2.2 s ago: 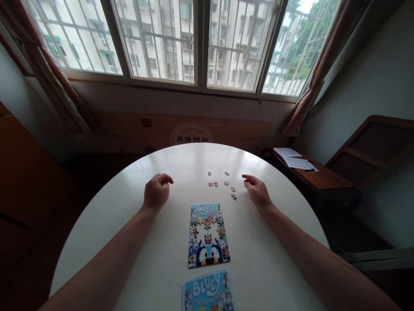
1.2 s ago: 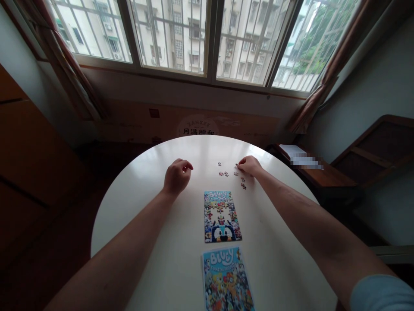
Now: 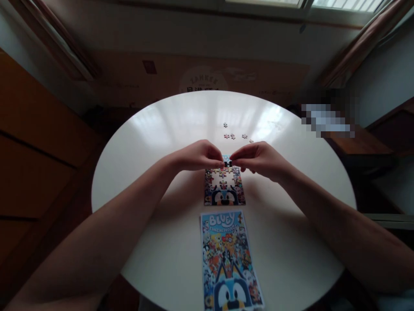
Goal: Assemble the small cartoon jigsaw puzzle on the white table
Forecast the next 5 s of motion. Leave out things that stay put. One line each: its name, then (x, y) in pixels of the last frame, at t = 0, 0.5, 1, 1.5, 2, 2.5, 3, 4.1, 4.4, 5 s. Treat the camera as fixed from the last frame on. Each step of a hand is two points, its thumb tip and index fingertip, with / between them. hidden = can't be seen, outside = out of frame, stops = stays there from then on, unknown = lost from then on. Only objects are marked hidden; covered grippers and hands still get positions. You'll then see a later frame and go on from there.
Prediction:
small dark jigsaw piece: (228, 162) (227, 167) (227, 172) (229, 171) (229, 158) (227, 154) (227, 158) (223, 180) stops
left hand: (224, 170)/(222, 171) (226, 170)/(224, 173) (222, 178)/(222, 179) (226, 178)/(226, 179) (230, 168)/(223, 170) (228, 164)/(225, 166) (231, 170)/(221, 173) (216, 171)/(209, 166) (219, 175)/(209, 169) (218, 179)/(209, 171)
right hand: (231, 166)/(228, 163) (234, 167)/(232, 170) (234, 172)/(230, 169) (233, 172)/(234, 170) (233, 163)/(233, 161) (233, 161)/(230, 158) (234, 162)/(232, 164) (230, 179)/(228, 180) (228, 182)/(225, 184) (228, 182)/(225, 183)

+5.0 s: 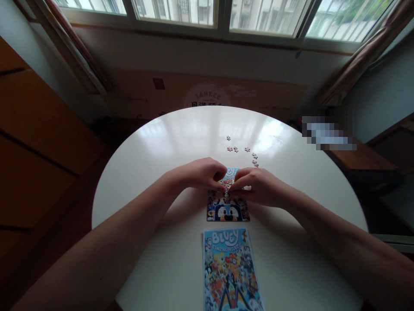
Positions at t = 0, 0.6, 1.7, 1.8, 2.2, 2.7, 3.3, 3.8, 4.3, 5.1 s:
left hand: (222, 190)/(214, 182) (222, 185)/(210, 178) (208, 157)/(196, 159) (203, 150)/(192, 154) (191, 136)/(184, 147) (183, 142)/(188, 141) (180, 141)/(183, 136) (182, 141)/(185, 131) stops
right hand: (233, 195)/(230, 195) (236, 192)/(233, 197) (249, 164)/(240, 163) (272, 141)/(264, 139) (286, 136)/(284, 129) (276, 144)/(277, 130) (279, 135)/(288, 121) (279, 148)/(283, 122) (276, 143)/(285, 124) (274, 146)/(279, 130)

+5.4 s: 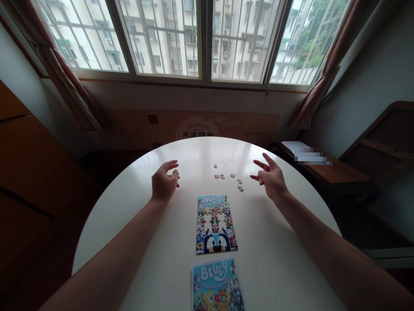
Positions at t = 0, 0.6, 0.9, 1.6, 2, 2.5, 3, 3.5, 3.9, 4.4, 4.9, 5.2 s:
small multicolored jigsaw piece: (233, 175) (233, 175) (233, 175) (233, 177) (230, 189) (226, 207) (223, 206) (221, 207) (222, 205) (222, 205) (221, 206) (220, 210)
left hand: (177, 171)/(177, 162) (176, 174)/(179, 165) (178, 174)/(181, 164) (178, 174)/(183, 166) (207, 182)/(209, 180) (226, 200)/(223, 202) (223, 203)/(223, 205) (222, 204)/(222, 207) (222, 202)/(221, 204) (222, 206)/(221, 207) (222, 208)/(221, 210) (221, 213)/(220, 216)
right hand: (258, 175)/(263, 154) (247, 174)/(240, 168) (240, 177)/(236, 174) (237, 177)/(237, 175) (233, 190)/(235, 187) (227, 205)/(229, 202) (225, 206)/(226, 201) (224, 209)/(225, 201) (229, 209)/(229, 199) (228, 211)/(227, 195) (228, 211)/(225, 198) (227, 215)/(227, 217)

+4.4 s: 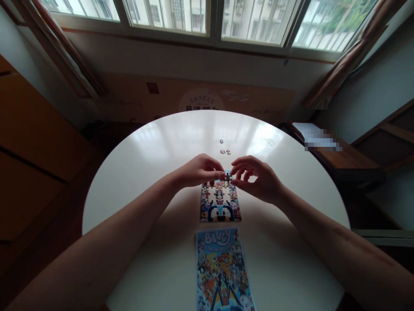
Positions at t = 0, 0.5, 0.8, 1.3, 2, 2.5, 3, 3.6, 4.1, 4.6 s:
left hand: (226, 179)/(225, 181) (226, 181)/(224, 183) (224, 186)/(223, 188) (226, 188)/(225, 188) (224, 184)/(223, 184) (228, 175)/(226, 176) (228, 180)/(226, 180) (230, 180)/(226, 180) (227, 183)/(227, 181) (223, 176)/(223, 176)
right hand: (232, 184)/(233, 168) (232, 184)/(231, 172) (231, 188)/(231, 190) (230, 190)/(229, 193) (234, 180)/(232, 179) (233, 177)/(234, 175) (234, 175)/(233, 174) (231, 178)/(229, 177) (232, 178)/(230, 177) (232, 180)/(232, 171)

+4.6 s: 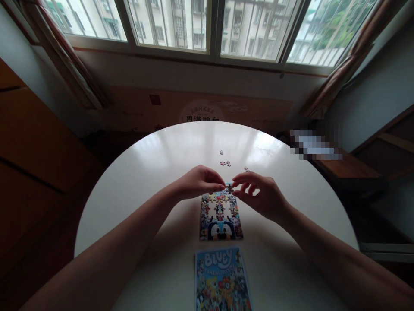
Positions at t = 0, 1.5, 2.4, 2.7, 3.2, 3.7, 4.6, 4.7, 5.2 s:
small multicolored jigsaw piece: (229, 188) (227, 208) (226, 206) (226, 206) (226, 207) (227, 208) hidden hidden hidden
left hand: (225, 190)/(225, 190) (220, 207)/(221, 207) (220, 206)/(225, 208) (218, 190)/(221, 193) (211, 172)/(214, 171) (190, 155)/(193, 154) (180, 156)/(183, 154) (180, 156)/(183, 155) (183, 158)/(186, 159)
right hand: (234, 194)/(233, 185) (234, 211)/(231, 213) (236, 210)/(230, 213) (238, 203)/(232, 205) (235, 211)/(227, 212) (233, 209)/(228, 211) (275, 151)/(269, 148) (267, 155)/(264, 151) (257, 168)/(252, 164)

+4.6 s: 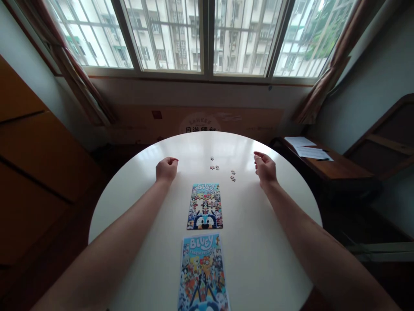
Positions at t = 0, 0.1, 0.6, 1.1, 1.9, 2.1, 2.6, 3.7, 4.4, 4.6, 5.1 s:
small multicolored jigsaw piece: (233, 179) (233, 179) (233, 179) (233, 178) (231, 180) (230, 179) (231, 182) (209, 192) (204, 194) (203, 192) (201, 201)
left hand: (176, 163)/(179, 162) (177, 163)/(179, 162) (179, 165)/(182, 165) (180, 165)/(183, 165) (191, 169)/(196, 171) (193, 170)/(197, 172) (197, 176)/(202, 177) (213, 189)/(212, 192) (205, 195)/(204, 199) (204, 193)/(203, 198) (197, 196)/(194, 200)
right hand: (256, 156)/(253, 153) (250, 159)/(249, 156) (243, 170)/(240, 167) (232, 180)/(236, 179) (235, 184)/(234, 181) (234, 183)/(233, 182) (236, 183)/(235, 185) (216, 196)/(214, 194) (211, 200)/(209, 198) (211, 200)/(210, 198) (209, 204)/(206, 206)

